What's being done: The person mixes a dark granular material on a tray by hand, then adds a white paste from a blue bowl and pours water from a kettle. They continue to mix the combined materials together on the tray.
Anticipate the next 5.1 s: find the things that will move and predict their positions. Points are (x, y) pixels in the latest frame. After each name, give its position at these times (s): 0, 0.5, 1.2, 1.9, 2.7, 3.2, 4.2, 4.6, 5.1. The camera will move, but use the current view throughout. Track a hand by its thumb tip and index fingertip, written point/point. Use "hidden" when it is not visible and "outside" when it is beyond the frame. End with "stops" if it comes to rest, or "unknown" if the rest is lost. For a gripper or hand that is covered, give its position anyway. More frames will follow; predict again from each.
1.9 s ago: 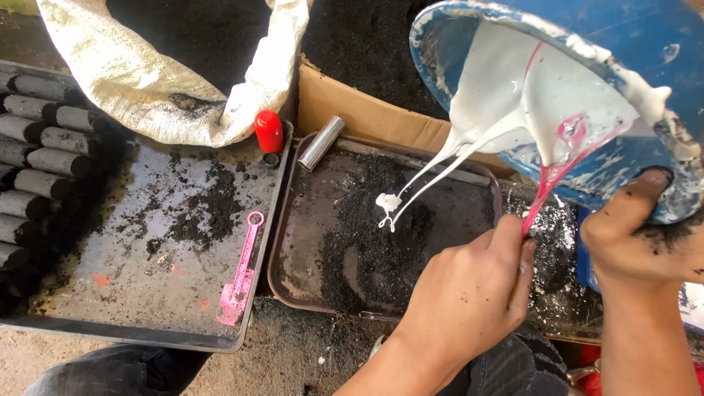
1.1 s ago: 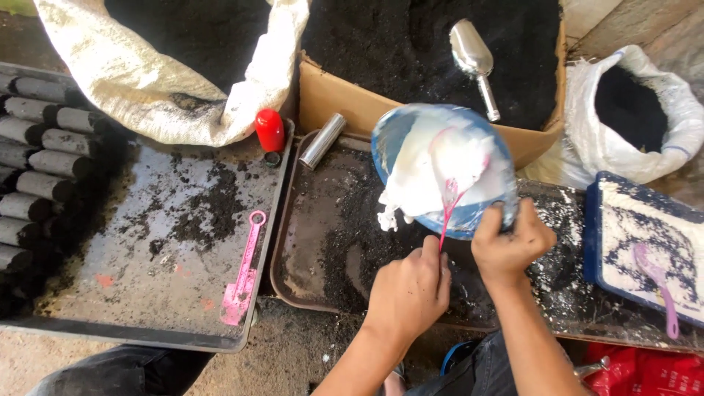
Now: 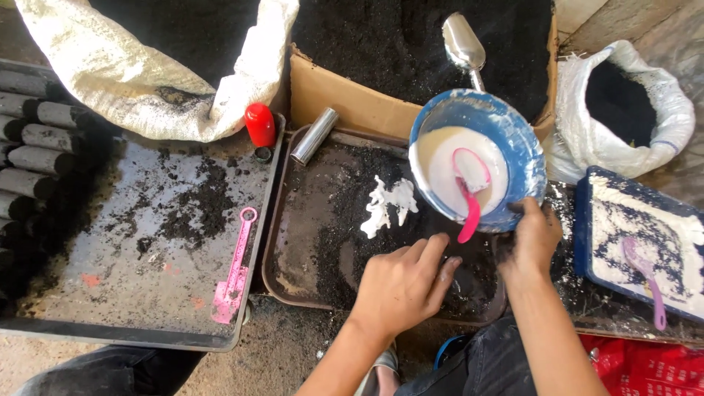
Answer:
blue bowl: (477, 161) (539, 157) (564, 232) stops
pile of dark granular mixture: (368, 229) (368, 229) (368, 229) (368, 229) (413, 203) (412, 207) (431, 195) (431, 200) (460, 194)
left hand: (456, 262)/(439, 255) (383, 236)/(377, 224) (355, 230)/(340, 206) (358, 214)/(348, 193) (356, 215)/(346, 196) (361, 212)/(348, 196) (390, 175)/(386, 158) (390, 175)/(396, 173) (402, 166)/(407, 163)
right hand: (518, 202)/(519, 198) (577, 208)/(576, 197) (601, 269)/(611, 280) (414, 190)/(427, 178) (408, 188)/(421, 182) (405, 181)/(420, 179) (396, 222)/(411, 191) (372, 226)/(402, 193) (428, 193)/(423, 177)

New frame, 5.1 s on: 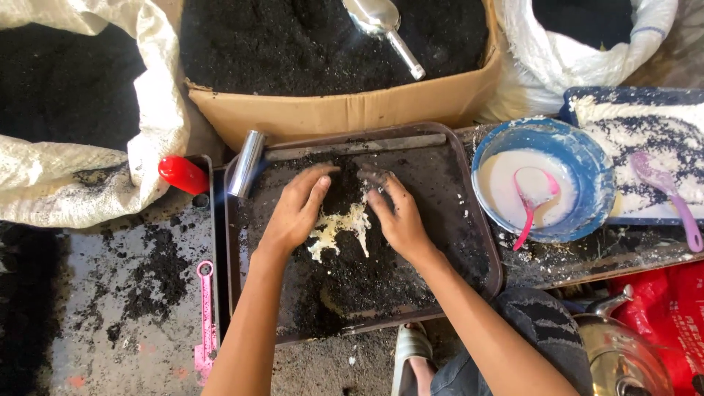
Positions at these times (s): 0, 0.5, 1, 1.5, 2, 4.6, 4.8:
steel kettle: (618, 361) (618, 361) (618, 361) (618, 361) (618, 361) hidden (597, 261)
pile of dark granular mixture: (345, 220) (350, 220) (350, 224) (355, 231) (358, 226) (349, 233) (349, 233)
left hand: (326, 177)/(339, 167) (342, 176)/(342, 162) (336, 203)/(333, 180) (387, 199)/(372, 170) (398, 215)/(381, 182) (312, 213)/(319, 187) (306, 214)/(316, 189)
right hand: (371, 192)/(363, 175) (373, 182)/(377, 173) (374, 206)/(379, 193) outside/(697, 357) outside unknown

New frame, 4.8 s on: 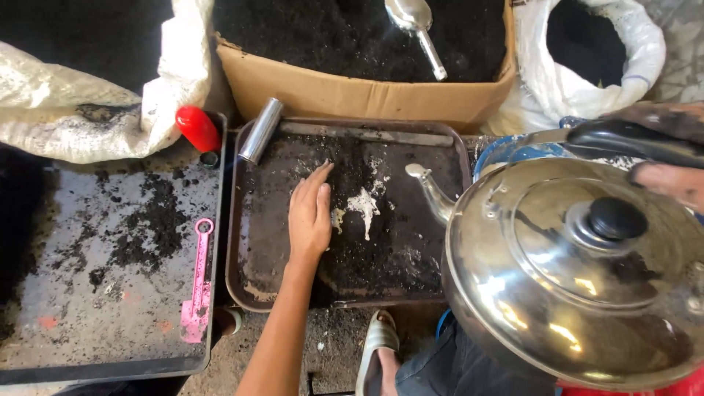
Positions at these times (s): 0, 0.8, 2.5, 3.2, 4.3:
steel kettle: (577, 264) (535, 252) hidden (557, 377) (578, 362)
right hand: (621, 168)/(605, 129) (513, 157)/(500, 117) unknown

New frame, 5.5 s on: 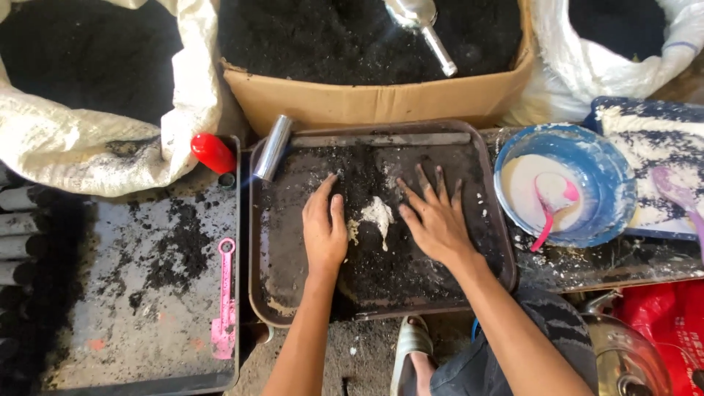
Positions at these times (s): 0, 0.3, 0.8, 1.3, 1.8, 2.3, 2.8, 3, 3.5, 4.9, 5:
pile of dark granular mixture: (370, 220) (370, 219) (359, 220) (366, 218) (367, 217) (371, 220) (368, 216) (364, 215) (357, 213) (367, 224) (368, 220)
left hand: (336, 196)/(334, 175) (335, 195)/(335, 175) (369, 208)/(357, 183) (349, 212)/(358, 197) (355, 202)/(355, 188) (361, 204)/(348, 213) (367, 204)/(362, 174) (371, 207)/(364, 176) (343, 200)/(349, 184) (359, 204)/(357, 182) (362, 205)/(357, 181)
right hand: (402, 208)/(397, 181) (392, 214)/(388, 192) (364, 233)/(368, 222) (384, 219)/(392, 211) (378, 206)/(393, 212) (393, 226)/(401, 207) (348, 248)/(371, 195) (356, 244)/(363, 208) (366, 211)/(367, 196) (363, 243)/(380, 193) (367, 234)/(378, 190)

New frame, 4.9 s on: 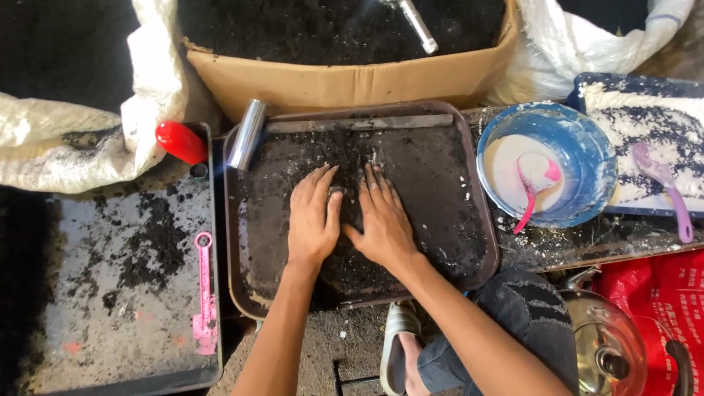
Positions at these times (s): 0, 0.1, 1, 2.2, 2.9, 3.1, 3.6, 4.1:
pile of dark granular mixture: (348, 211) (349, 208) (345, 207) (349, 203) (336, 205) (334, 207) (349, 208) (362, 205)
left hand: (339, 192)/(335, 168) (341, 193)/(336, 167) (336, 190)/(334, 171) (356, 201)/(339, 165) (314, 190)/(308, 157) (315, 192)/(317, 159) (323, 191)/(325, 165) (377, 225)/(361, 174)
right hand: (345, 230)/(361, 179) (349, 221)/(359, 176) (346, 211)/(348, 198) (344, 219)/(361, 173) (340, 210)/(347, 216) (341, 223)/(347, 212) (371, 206)/(361, 177) (376, 189)/(376, 172)

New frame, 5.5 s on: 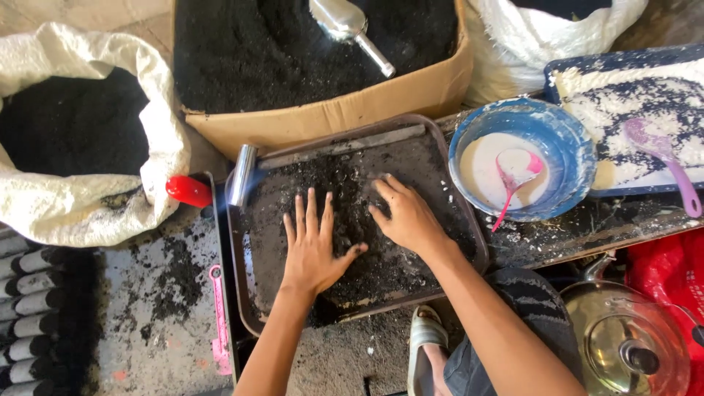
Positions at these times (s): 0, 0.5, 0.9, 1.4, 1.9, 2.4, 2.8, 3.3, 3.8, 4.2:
pile of dark granular mixture: (350, 222) (353, 218) (361, 229) (329, 215) (324, 225) stops
left hand: (369, 241)/(333, 193) (349, 186)/(332, 159) (365, 204)/(349, 184) (315, 229)/(310, 198) (310, 230)/(310, 203) (310, 226)/(309, 206) (308, 226)/(308, 206) (311, 229)/(310, 209) (314, 230)/(314, 211) (315, 231)/(315, 212)
right hand: (375, 204)/(374, 183) (371, 202)/(366, 180) (387, 181)/(394, 159) (324, 237)/(332, 196) (332, 250)/(333, 216) (332, 236)/(335, 226) (336, 233)/(346, 203) (334, 213)/(345, 181) (334, 212)/(326, 179) (337, 217)/(313, 185)

